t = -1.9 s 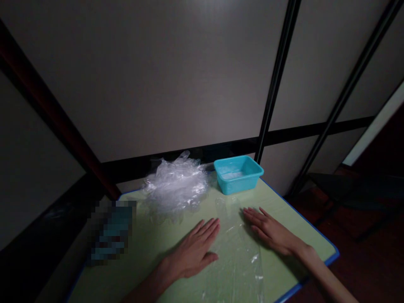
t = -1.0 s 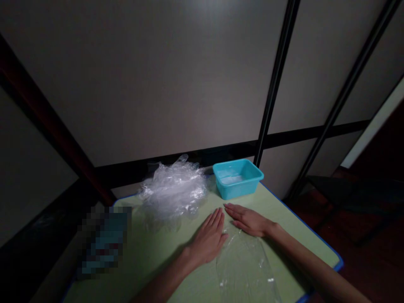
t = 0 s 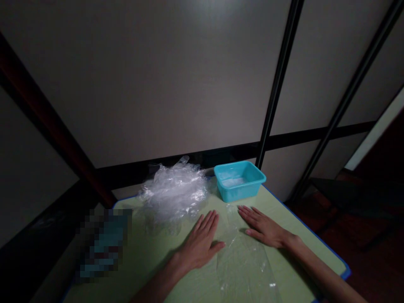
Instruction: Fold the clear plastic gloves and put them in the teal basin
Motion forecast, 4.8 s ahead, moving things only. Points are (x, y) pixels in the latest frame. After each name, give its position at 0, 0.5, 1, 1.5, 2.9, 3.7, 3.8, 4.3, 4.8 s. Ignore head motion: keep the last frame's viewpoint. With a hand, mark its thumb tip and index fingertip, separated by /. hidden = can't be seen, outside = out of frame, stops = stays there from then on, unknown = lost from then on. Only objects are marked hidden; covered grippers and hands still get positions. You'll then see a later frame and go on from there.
clear plastic glove: (243, 255) (244, 258) (245, 262) (244, 266) (250, 244) (240, 235) stops
left hand: (222, 242)/(219, 215) (215, 215)/(237, 225) (214, 213)/(238, 227) (209, 209)/(233, 222) (216, 223)/(238, 239) (228, 232)/(235, 242) (226, 231)/(234, 240) (222, 228)/(224, 224) (227, 273)/(230, 236)
right hand: (247, 232)/(237, 211) (253, 221)/(252, 248) (252, 218)/(252, 245) (250, 233)/(253, 244) (273, 249)/(261, 260) (258, 228)/(247, 236) (255, 226)/(246, 231) (261, 235)/(260, 213) (263, 291)/(256, 247)

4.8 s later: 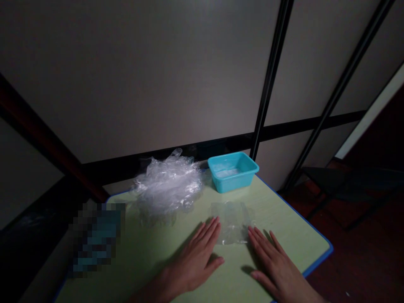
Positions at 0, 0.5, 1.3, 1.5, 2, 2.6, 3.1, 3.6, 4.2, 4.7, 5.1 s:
clear plastic glove: (232, 224) (233, 225) (232, 223) (231, 221) (232, 225) (232, 224) (232, 223) (233, 223) (227, 236) (220, 247) (221, 248)
left hand: (220, 259)/(223, 226) (219, 263)/(224, 228) (255, 280)/(255, 241) (256, 283)/(259, 243) (217, 255)/(226, 236) (218, 253)/(226, 241) (217, 249)/(225, 237) (215, 241)/(225, 236) (210, 210)/(210, 217) (228, 207)/(227, 201) (204, 229)/(210, 223)
right hand: (253, 273)/(248, 234) (259, 280)/(251, 242) (260, 245)/(251, 224) (261, 244)/(251, 224) (259, 248)/(256, 251) (260, 246)/(250, 242) (258, 241)/(249, 240) (256, 238)/(249, 238) (255, 234)/(260, 240) (251, 252)/(254, 254) (236, 235)/(229, 223)

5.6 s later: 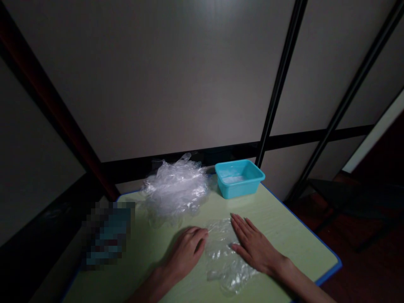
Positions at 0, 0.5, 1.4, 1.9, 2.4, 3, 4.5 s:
clear plastic glove: (227, 254) (226, 256) (227, 252) (225, 252) (228, 255) (227, 252) (223, 243)
left hand: (202, 239)/(210, 238) (202, 242)/(210, 239) (218, 276)/(229, 244) (202, 260)/(215, 249) (204, 245)/(213, 239) (206, 243)/(213, 237) (202, 236)/(206, 236)
right hand: (233, 248)/(230, 221) (233, 246)/(231, 220) (230, 247)/(229, 221) (230, 247)/(229, 220) (249, 253)/(241, 237) (259, 270)/(264, 277) (246, 240)/(243, 245)

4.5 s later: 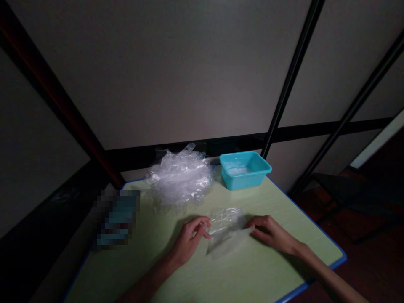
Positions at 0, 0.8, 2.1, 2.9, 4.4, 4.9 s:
clear plastic glove: (227, 231) (226, 222) (230, 220) (226, 221) (228, 224) (227, 224)
left hand: (207, 224)/(211, 224) (205, 222)/(207, 217) (247, 242)/(238, 210) (231, 239)/(220, 212) (233, 278)/(246, 245) unknown
right hand: (250, 230)/(247, 234) (248, 218)/(243, 206) (234, 229)/(229, 209) (233, 230)/(229, 209) (257, 258)/(247, 253) (256, 258)/(245, 250)

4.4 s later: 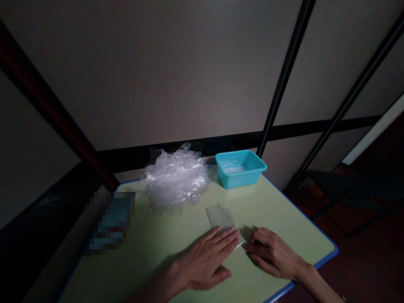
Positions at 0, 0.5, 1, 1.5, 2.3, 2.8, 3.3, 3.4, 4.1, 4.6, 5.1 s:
right hand: (252, 256)/(243, 251) (251, 256)/(241, 249) (251, 255)/(243, 249) (249, 256)/(239, 244) (249, 257)/(238, 247) (249, 258)/(238, 246) (250, 257)/(238, 245) (250, 257)/(239, 245) (242, 269)/(236, 258) (240, 284)/(228, 258) (236, 281)/(225, 254)

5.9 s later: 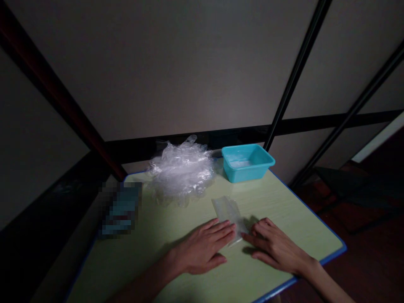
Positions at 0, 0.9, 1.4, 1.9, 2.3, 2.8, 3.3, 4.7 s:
clear plastic glove: (230, 220) (232, 221) (230, 221) (230, 221) (230, 217) (231, 210) (228, 208) (226, 212)
left hand: (225, 265)/(238, 235) (212, 228)/(221, 220) (218, 237)/(228, 234) (221, 242)/(231, 235) (221, 239)/(230, 231) (220, 214)/(221, 215) (218, 213)/(216, 201) (222, 222)/(228, 203)
right hand: (252, 260)/(240, 240) (272, 228)/(265, 229) (246, 238)/(250, 243) (247, 239)/(243, 241) (246, 231)/(239, 230) (234, 200)/(235, 198) (233, 202)/(235, 196) (229, 223)/(223, 200)

